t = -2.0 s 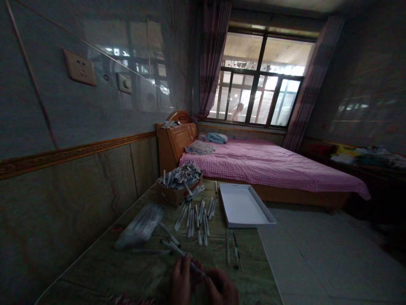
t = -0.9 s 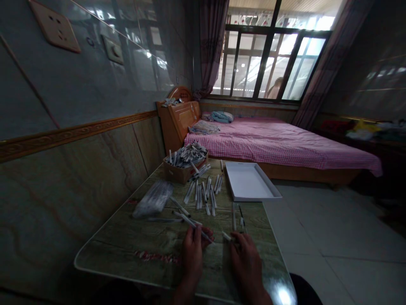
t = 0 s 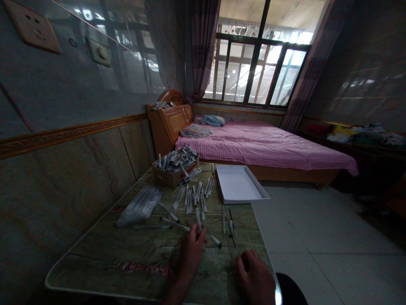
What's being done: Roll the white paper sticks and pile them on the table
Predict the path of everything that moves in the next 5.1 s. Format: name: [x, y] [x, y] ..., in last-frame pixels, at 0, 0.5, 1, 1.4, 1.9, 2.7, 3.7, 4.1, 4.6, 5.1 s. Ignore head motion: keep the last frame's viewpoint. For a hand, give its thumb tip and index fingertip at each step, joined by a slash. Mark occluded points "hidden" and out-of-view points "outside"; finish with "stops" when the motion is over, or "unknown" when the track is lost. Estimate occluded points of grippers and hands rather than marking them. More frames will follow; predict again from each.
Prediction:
translucent white pen barrel: [199, 224] [214, 220] [222, 223] stops
translucent white pen barrel: [197, 212] [197, 212] [197, 212] [197, 212] [197, 212] [196, 212] [200, 232] [197, 235] [179, 230] [177, 229]
left hand: [205, 228]/[204, 229] [215, 227]/[215, 226] [217, 226]/[220, 222] [218, 232]/[224, 224] [207, 234]/[214, 227] [186, 235]/[193, 231] [192, 239]/[199, 232] [187, 234]/[186, 220] [187, 229]/[190, 233] [185, 227]/[187, 234]
right hand: [240, 258]/[241, 267] [236, 240]/[236, 249] [240, 238]/[239, 247] [234, 237]/[236, 248] [234, 237]/[234, 246] [200, 216]/[200, 217] [215, 227]/[208, 239] [215, 232]/[219, 245] [195, 239]/[198, 250] [195, 244]/[195, 250]

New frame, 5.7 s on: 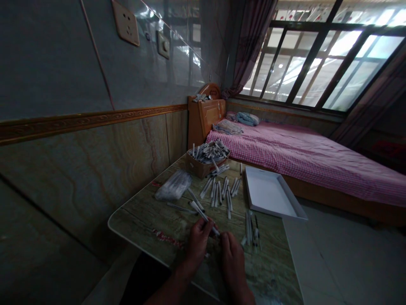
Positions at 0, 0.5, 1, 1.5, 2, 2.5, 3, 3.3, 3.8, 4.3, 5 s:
translucent white pen barrel: [205, 218] [205, 218] [205, 219] [206, 219] [208, 219] [211, 222] [214, 217] [226, 215] [239, 207] [228, 210] [220, 215]
thin pen refill: hidden hidden hidden [238, 233] [236, 233] [253, 237] [270, 241] hidden hidden hidden hidden
left hand: [213, 219]/[212, 224] [213, 220]/[212, 224] [210, 217]/[211, 223] [212, 218]/[212, 223] [216, 222]/[214, 223] [217, 222]/[215, 223] [223, 219]/[219, 224] [235, 214]/[230, 220] [247, 207]/[243, 212] [237, 210]/[233, 215] [225, 223]/[225, 227]
right hand: [223, 235]/[219, 245] [220, 236]/[217, 240] [237, 241]/[236, 238] [243, 242]/[240, 241] [224, 241]/[219, 240] [229, 251]/[226, 257] [279, 260]/[276, 270] [272, 250]/[268, 255] [269, 243]/[263, 240] [243, 215]/[244, 213] [269, 238]/[266, 243]

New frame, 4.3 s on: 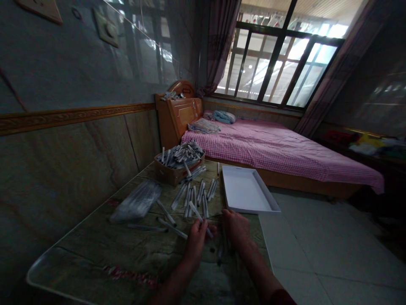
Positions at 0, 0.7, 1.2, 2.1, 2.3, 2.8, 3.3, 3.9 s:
translucent white pen barrel: [201, 219] [192, 228] [201, 234] [206, 251] [211, 273] [209, 237] [217, 241] [220, 239]
left hand: [211, 218]/[208, 223] [197, 237]/[199, 240] [196, 247]/[202, 239] [208, 258]/[209, 269] [205, 281]/[210, 290] [207, 254]/[211, 230] [213, 253]/[219, 233] [210, 260]/[221, 238]
right hand: [220, 220]/[221, 217] [246, 240]/[244, 245] [219, 228]/[215, 227] unknown

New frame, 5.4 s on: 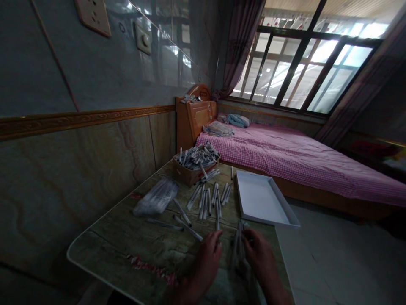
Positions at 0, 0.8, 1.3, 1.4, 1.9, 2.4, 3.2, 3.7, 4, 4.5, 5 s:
translucent white pen barrel: [218, 221] [205, 230] [190, 232] [190, 232] [190, 233] [194, 236] [198, 258] [193, 250] [187, 243] stops
left hand: [219, 245]/[223, 233] [200, 224]/[204, 224] [189, 222]/[189, 233] [188, 221]/[189, 234] [194, 223]/[194, 235] [197, 242]/[202, 242] [190, 258]/[195, 260] [183, 248]/[185, 240] [187, 241]/[189, 236] [189, 240]/[193, 241] [187, 239]/[191, 239]
right hand: [243, 236]/[240, 235] [210, 239]/[208, 246] [195, 252]/[187, 256] [195, 253]/[189, 256] [201, 257]/[197, 258] [216, 238]/[211, 244] [209, 257]/[208, 263] [210, 249]/[207, 265] [208, 250]/[207, 266] [207, 256]/[207, 267] [208, 256]/[206, 263]

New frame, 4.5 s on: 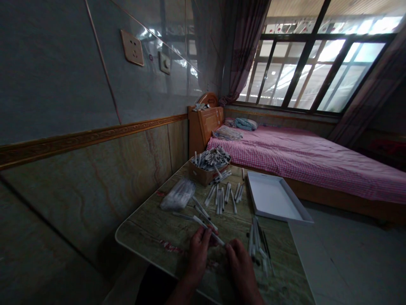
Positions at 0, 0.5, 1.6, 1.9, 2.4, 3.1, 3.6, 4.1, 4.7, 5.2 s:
translucent white pen barrel: [209, 231] [208, 230] [207, 231] [209, 231] [209, 233] [212, 237] [223, 235] [226, 242] [229, 246] [223, 252]
left hand: [212, 227]/[214, 230] [210, 227]/[212, 229] [207, 225]/[209, 228] [209, 226]/[211, 229] [213, 229]/[212, 231] [215, 230]/[215, 235] [224, 240]/[225, 242] [228, 247]/[230, 243] [234, 246]/[232, 262] [232, 249]/[231, 242]
right hand: [227, 243]/[227, 253] [228, 242]/[226, 250] [239, 256]/[237, 256] [244, 265]/[241, 264] [232, 250]/[230, 259] [287, 273]/[286, 286] [253, 248]/[248, 250] [232, 230]/[229, 241] [242, 227]/[238, 241] [268, 229]/[259, 235]

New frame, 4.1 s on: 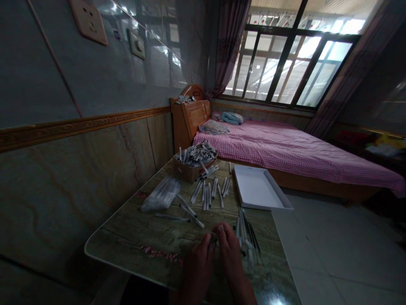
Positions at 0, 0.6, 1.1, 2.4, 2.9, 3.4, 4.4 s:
translucent white pen barrel: [213, 239] [215, 243] [209, 250] [236, 232] [237, 227] [237, 225] hidden
left hand: [214, 244]/[217, 239] [219, 243]/[218, 259] [217, 245]/[218, 238] [230, 240]/[236, 224] [234, 245]/[239, 234] [236, 241]/[241, 230] [243, 235]/[244, 221]
right hand: [218, 227]/[215, 237] [227, 222]/[224, 237] [253, 222]/[245, 228] [252, 251]/[247, 249] [249, 247]/[252, 249] [266, 232]/[263, 236] [265, 233]/[256, 226]

